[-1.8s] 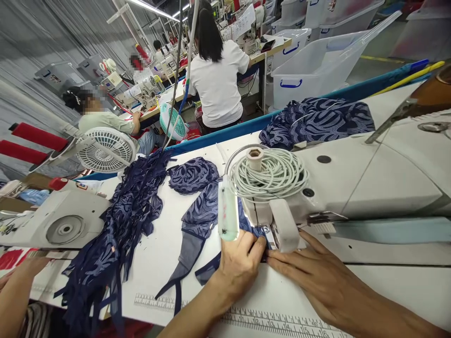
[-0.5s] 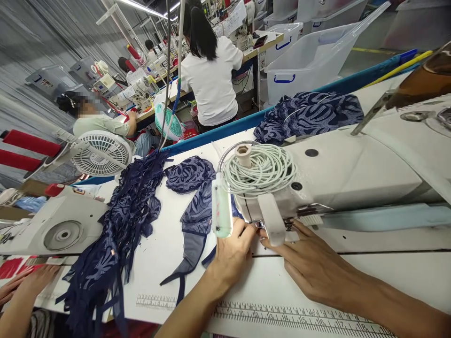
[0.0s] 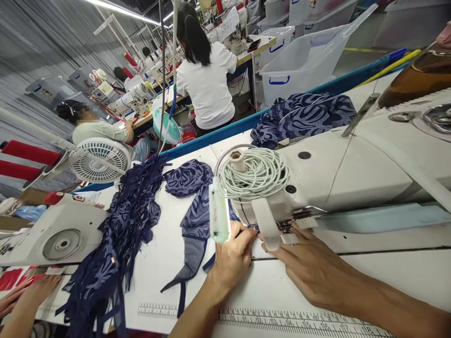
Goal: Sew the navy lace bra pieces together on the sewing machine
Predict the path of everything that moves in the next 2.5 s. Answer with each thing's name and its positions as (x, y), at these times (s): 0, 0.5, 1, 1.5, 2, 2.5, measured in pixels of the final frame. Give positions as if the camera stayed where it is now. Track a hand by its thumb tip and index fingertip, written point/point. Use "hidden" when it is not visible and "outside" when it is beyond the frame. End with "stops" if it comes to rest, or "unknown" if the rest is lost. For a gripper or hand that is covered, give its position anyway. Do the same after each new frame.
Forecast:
navy lace bra: (211, 221) (211, 219) (211, 214) (209, 210) (183, 256) (164, 336)
left hand: (246, 233)/(258, 231) (252, 241)/(262, 231) (243, 241)/(258, 233) (237, 221)/(245, 221) (193, 281)/(208, 283) (130, 272)/(141, 258)

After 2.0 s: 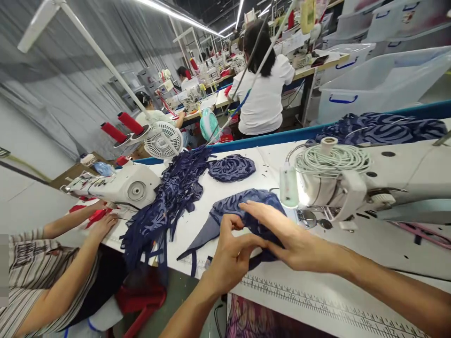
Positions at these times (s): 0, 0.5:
navy lace bra: (243, 218) (235, 258)
left hand: (251, 237)/(263, 243) (208, 213)/(218, 206)
right hand: (267, 235)/(247, 215) (260, 269)/(268, 275)

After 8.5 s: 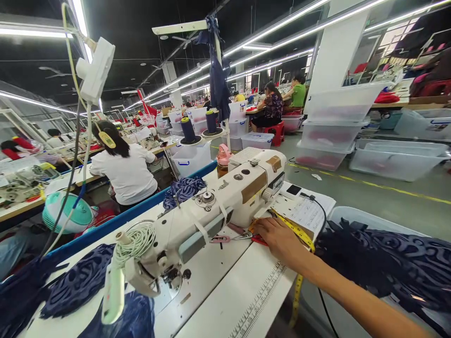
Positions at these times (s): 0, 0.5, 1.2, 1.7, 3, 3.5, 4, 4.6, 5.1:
navy lace bra: (127, 321) outside outside outside outside outside outside (109, 325) (112, 310)
left hand: (160, 284)/(153, 269) outside outside/(116, 337) outside outside outside outside/(160, 320) (180, 325)/(163, 283) (167, 307)/(165, 289)
right hand: (268, 231)/(254, 229) outside outside outside (195, 331)/(181, 336) outside outside outside outside

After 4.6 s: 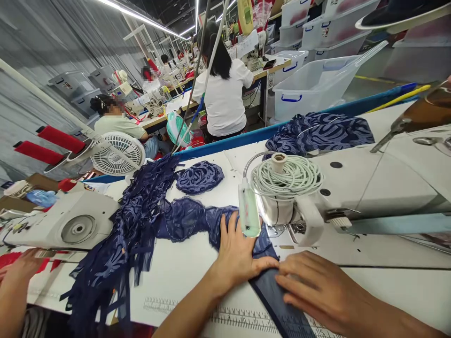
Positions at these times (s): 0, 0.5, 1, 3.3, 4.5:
navy lace bra: (218, 223) (222, 216) (222, 217) (218, 231) (226, 260)
left hand: (282, 268)/(263, 221) (271, 246)/(269, 229) (262, 249)/(270, 242) (219, 247)/(211, 261) (244, 293)/(249, 286)
right hand: (287, 289)/(278, 284) (288, 309)/(282, 298) (290, 267)/(274, 257) (294, 275)/(285, 274) unknown

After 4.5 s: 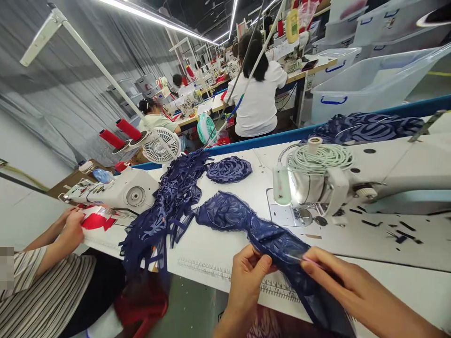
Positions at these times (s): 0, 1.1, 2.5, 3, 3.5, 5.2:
left hand: (273, 253)/(276, 254) (280, 261)/(284, 258) (274, 260)/(272, 250) (280, 259)/(278, 251) (285, 260)/(289, 258) (272, 254)/(261, 258)

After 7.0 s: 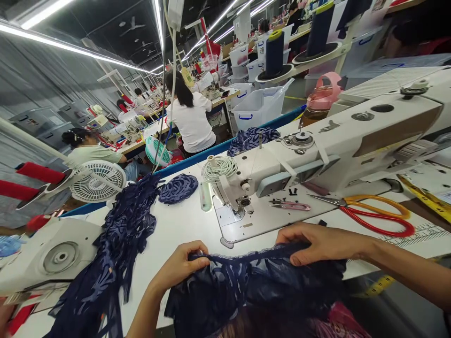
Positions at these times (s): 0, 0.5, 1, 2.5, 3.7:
navy lace bra: (250, 282) (248, 279) (243, 242) (247, 249) (262, 312)
left hand: (209, 259)/(209, 260) (212, 259)/(208, 261) (217, 279)/(221, 270) (234, 254)/(244, 247) (199, 289)/(196, 297)

